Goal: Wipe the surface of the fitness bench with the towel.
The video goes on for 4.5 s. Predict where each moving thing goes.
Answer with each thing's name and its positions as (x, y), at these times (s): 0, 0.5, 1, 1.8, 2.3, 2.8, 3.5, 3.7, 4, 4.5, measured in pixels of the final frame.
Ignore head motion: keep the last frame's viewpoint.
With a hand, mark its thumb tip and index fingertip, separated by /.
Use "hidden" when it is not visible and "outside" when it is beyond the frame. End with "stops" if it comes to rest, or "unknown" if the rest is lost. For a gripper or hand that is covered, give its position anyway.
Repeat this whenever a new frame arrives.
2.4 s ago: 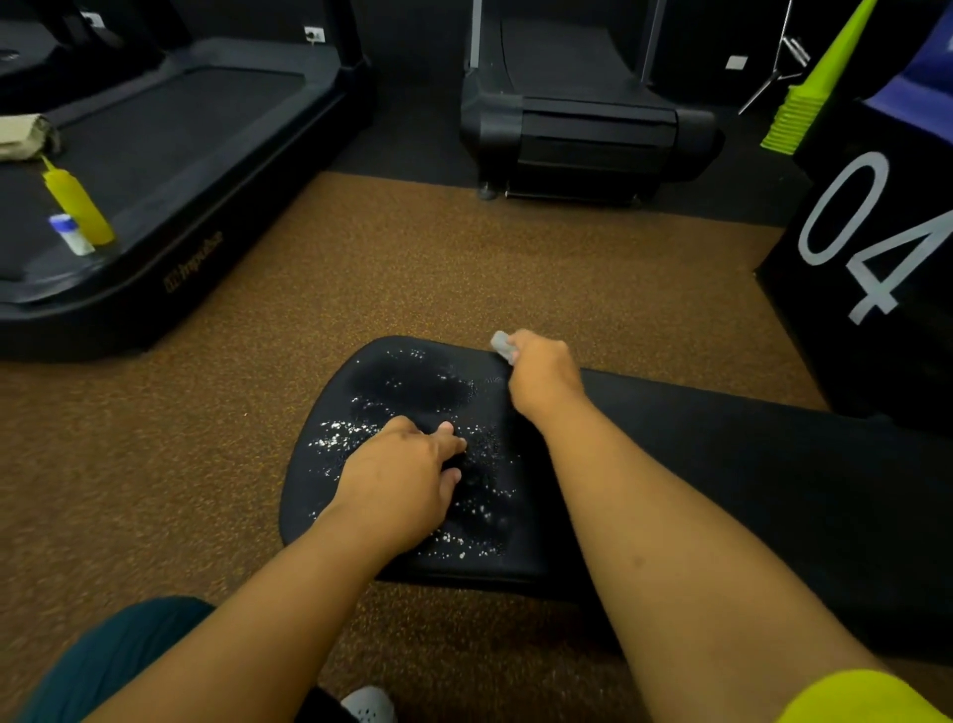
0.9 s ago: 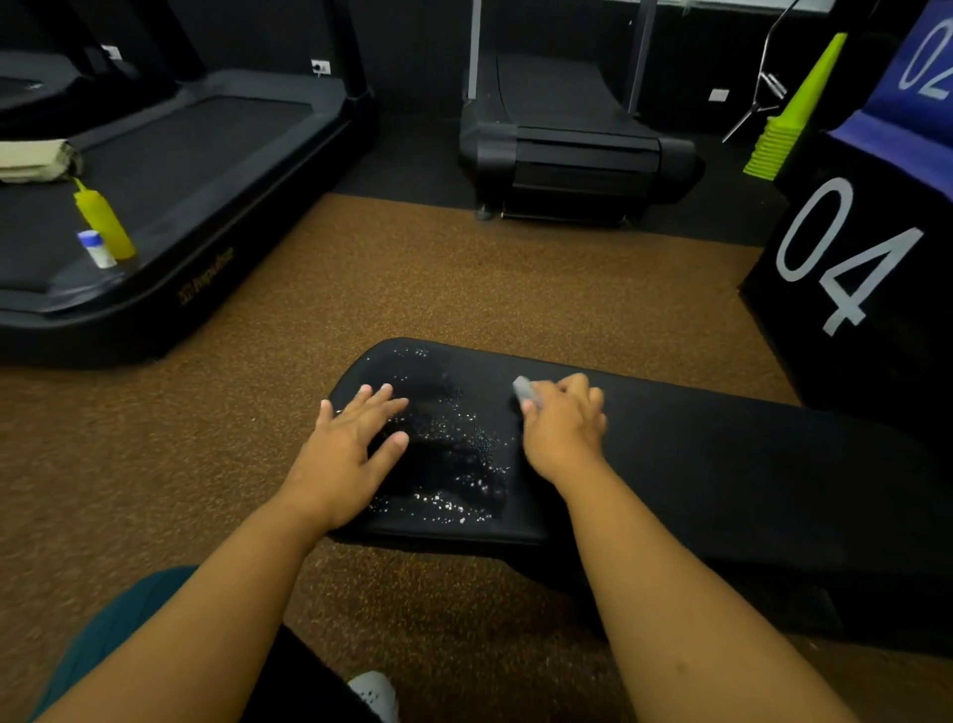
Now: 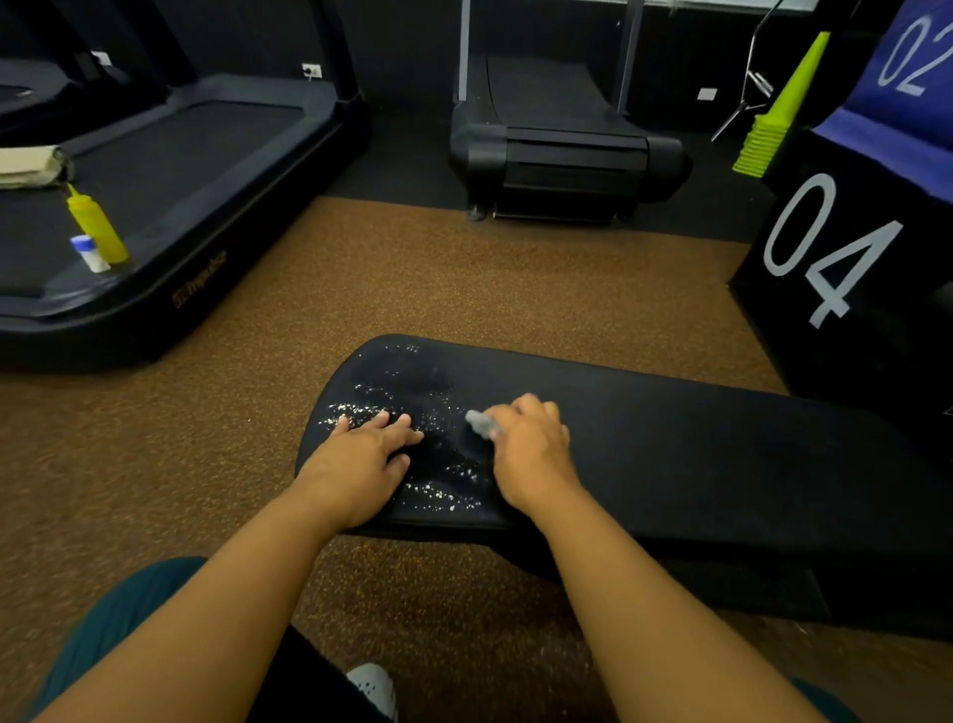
small grey towel: (482, 425) (449, 472) (439, 524) (568, 538) (520, 493) (517, 513) (534, 423) (512, 397) (500, 376) (445, 330)
left hand: (407, 449)/(424, 422) (405, 448)/(422, 422) (403, 453)/(424, 424) (406, 446)/(423, 427) (411, 440)/(425, 425) (417, 429)/(424, 432) (412, 411)/(432, 370) (403, 395)/(423, 355) (366, 370)/(382, 341) (360, 390)/(378, 369)
right hand: (500, 429)/(483, 416) (474, 473)/(444, 456) (462, 512)/(426, 508) (569, 476)/(572, 457) (487, 497)/(512, 454) (544, 531)/(508, 486) (525, 446)/(519, 424) (492, 407)/(496, 389) (498, 384)/(498, 371) (452, 333)/(456, 343)

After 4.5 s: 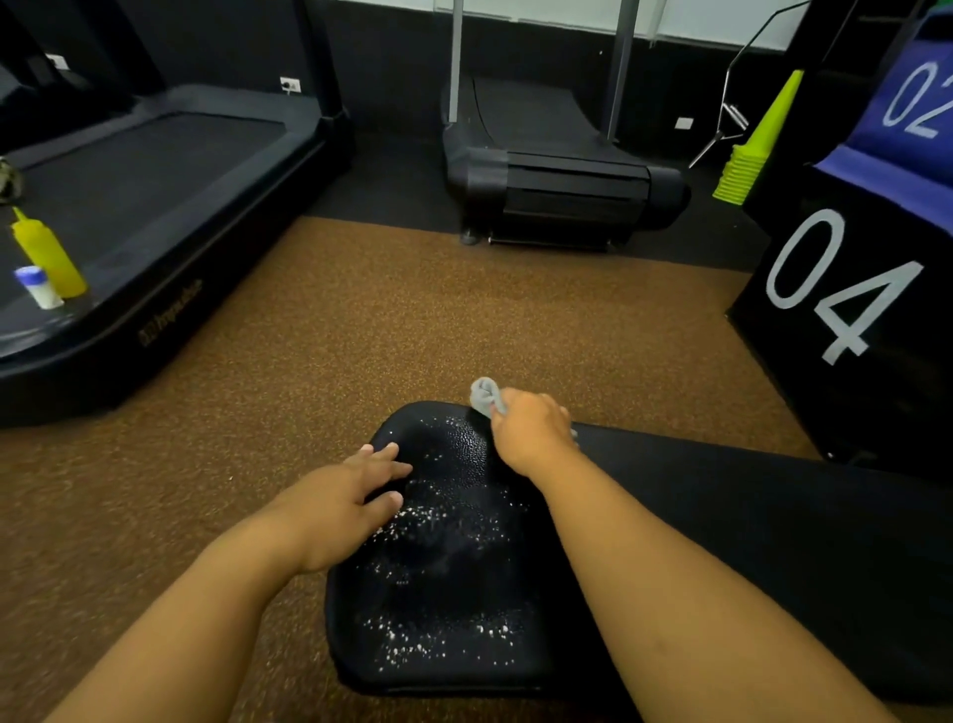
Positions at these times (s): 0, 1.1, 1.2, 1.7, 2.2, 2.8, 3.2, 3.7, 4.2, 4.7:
small grey towel: (488, 397) (512, 469) (524, 451) (517, 479) (498, 543) (508, 667) (482, 674) (487, 684) (562, 510) (495, 509)
right hand: (499, 402)/(500, 411) (547, 485)/(503, 460) (553, 466)/(519, 431) (536, 498)/(504, 458) (512, 562)/(477, 527) (552, 686)/(488, 675) (515, 698)/(453, 668) (520, 719)/(463, 687) (574, 542)/(552, 490) (503, 511)/(485, 475)

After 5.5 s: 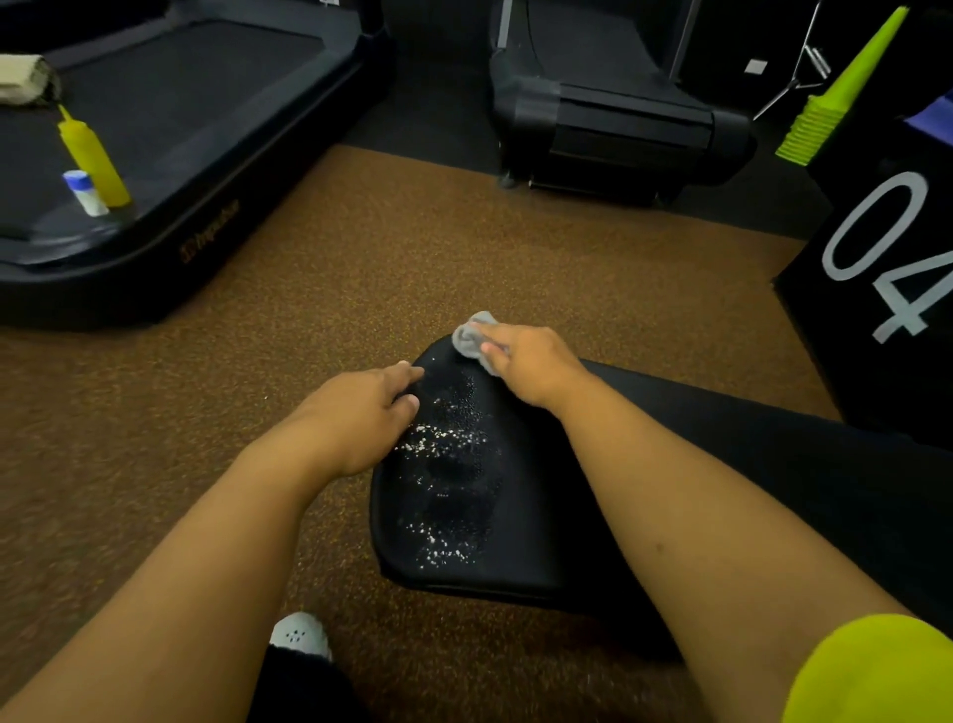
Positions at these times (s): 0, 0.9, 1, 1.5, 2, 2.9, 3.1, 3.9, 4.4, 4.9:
small grey towel: (475, 340) (453, 355) (463, 341) (452, 372) (453, 391) (452, 347) (456, 328) (486, 368) (402, 386) (489, 419)
left hand: (418, 391)/(425, 356) (388, 374)/(397, 344) (383, 375)/(392, 345) (384, 368)/(404, 338) (389, 371)/(408, 340) (391, 380)/(415, 349) (375, 380)/(398, 346) (364, 371)/(381, 336) (368, 374)/(386, 340) (358, 375)/(379, 341)
right hand: (488, 344)/(477, 329) (473, 358)/(447, 349) (487, 343)/(462, 332) (484, 376)/(452, 370) (485, 399)/(450, 385) (469, 350)/(445, 341) (473, 322)/(474, 327) (500, 379)/(483, 369) (415, 422)/(386, 396) (512, 430)/(476, 425)

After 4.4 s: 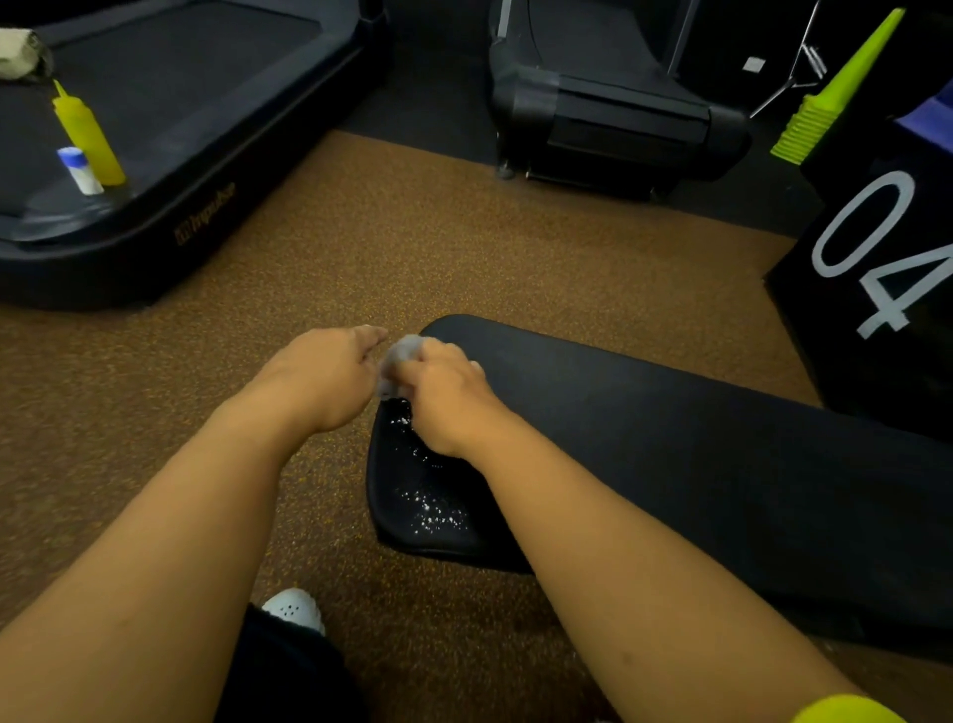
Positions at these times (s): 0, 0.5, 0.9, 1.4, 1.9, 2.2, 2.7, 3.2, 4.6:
small grey towel: (399, 362) (484, 396) (359, 433) (483, 378) (457, 383) (418, 418) (429, 438) (435, 489) (448, 488)
left hand: (367, 348)/(385, 317) (357, 349)/(378, 318) (366, 350)/(387, 316) (376, 357)/(393, 330) (369, 355)/(391, 329) (373, 356)/(396, 325) (390, 360)/(411, 333) (421, 369)/(437, 339) (403, 381)/(424, 352)
right hand: (411, 398)/(383, 372) (505, 406)/(471, 402) (378, 453)/(349, 429) (513, 404)/(470, 379) (490, 417)/(445, 383) (458, 430)/(407, 412) (462, 442)/(425, 445) (461, 484)/(429, 495) (367, 558)/(340, 563)

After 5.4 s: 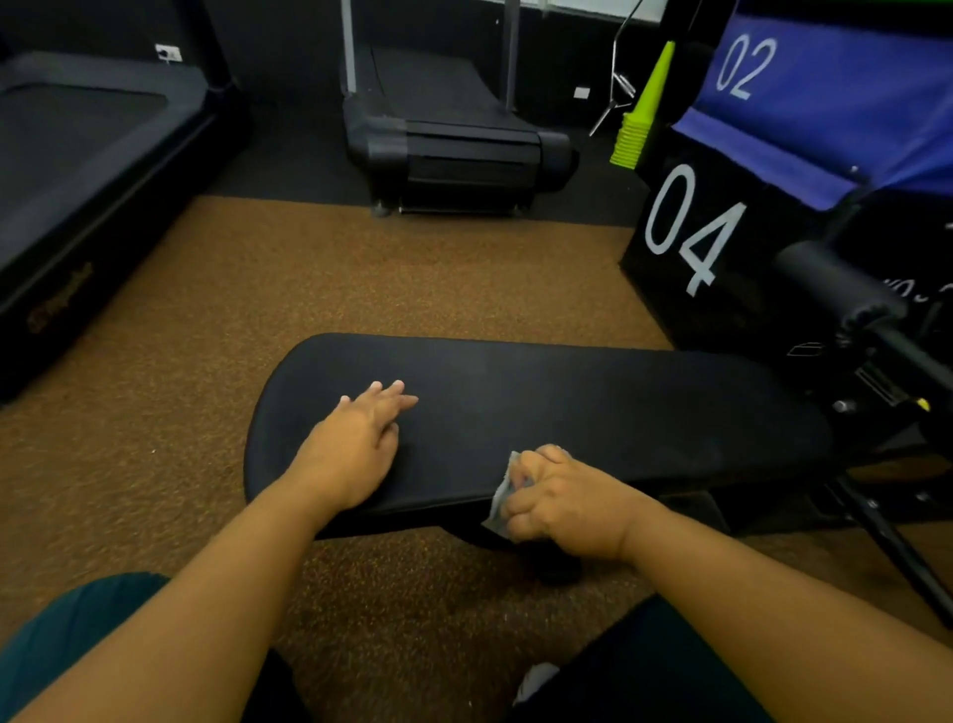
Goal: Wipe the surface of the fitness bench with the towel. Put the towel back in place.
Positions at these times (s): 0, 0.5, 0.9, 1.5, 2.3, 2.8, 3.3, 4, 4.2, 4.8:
small grey towel: (506, 499) (636, 492) (833, 493) (854, 486) (841, 300) outside hidden hidden outside outside
left hand: (393, 420)/(417, 390) (482, 439)/(501, 413) (526, 443)/(544, 420) (762, 421)/(742, 406) (833, 244)/(845, 251) outside unknown
right hand: (525, 530)/(519, 544) (659, 524)/(649, 520) (841, 485)/(819, 479) (888, 448)/(820, 429) (932, 277)/(924, 291) outside unknown

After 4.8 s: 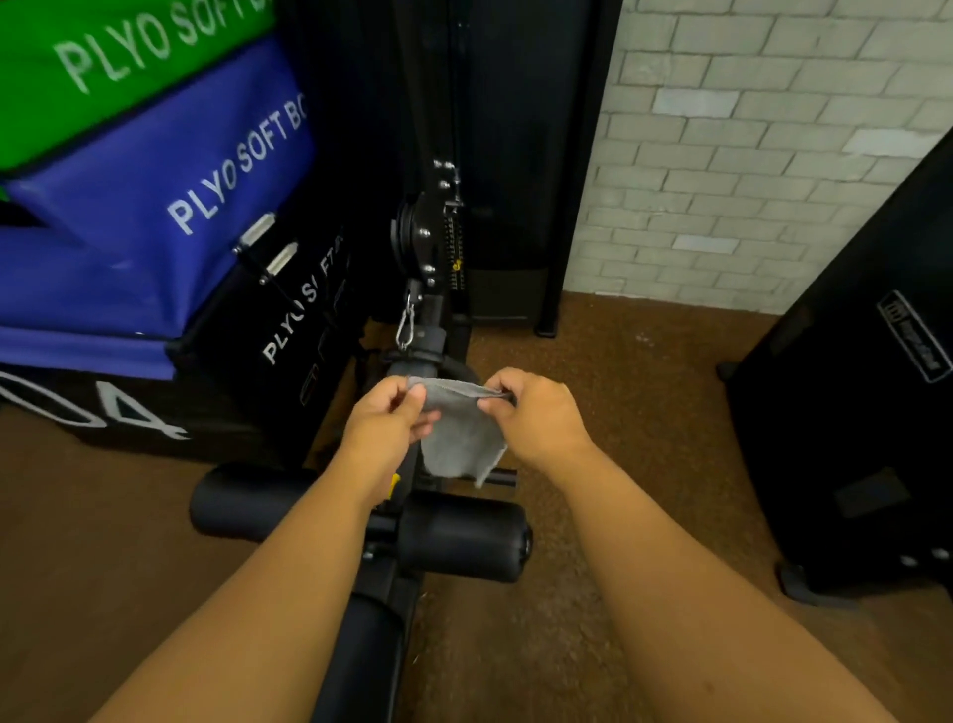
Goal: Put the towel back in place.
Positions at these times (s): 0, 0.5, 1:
small grey towel: (460, 428) (453, 534) (456, 550)
left hand: (419, 389)/(433, 394) (420, 571)/(426, 580) (425, 581)/(425, 595)
right hand: (482, 395)/(483, 400) (469, 586)/(470, 576) (467, 596)/(472, 594)

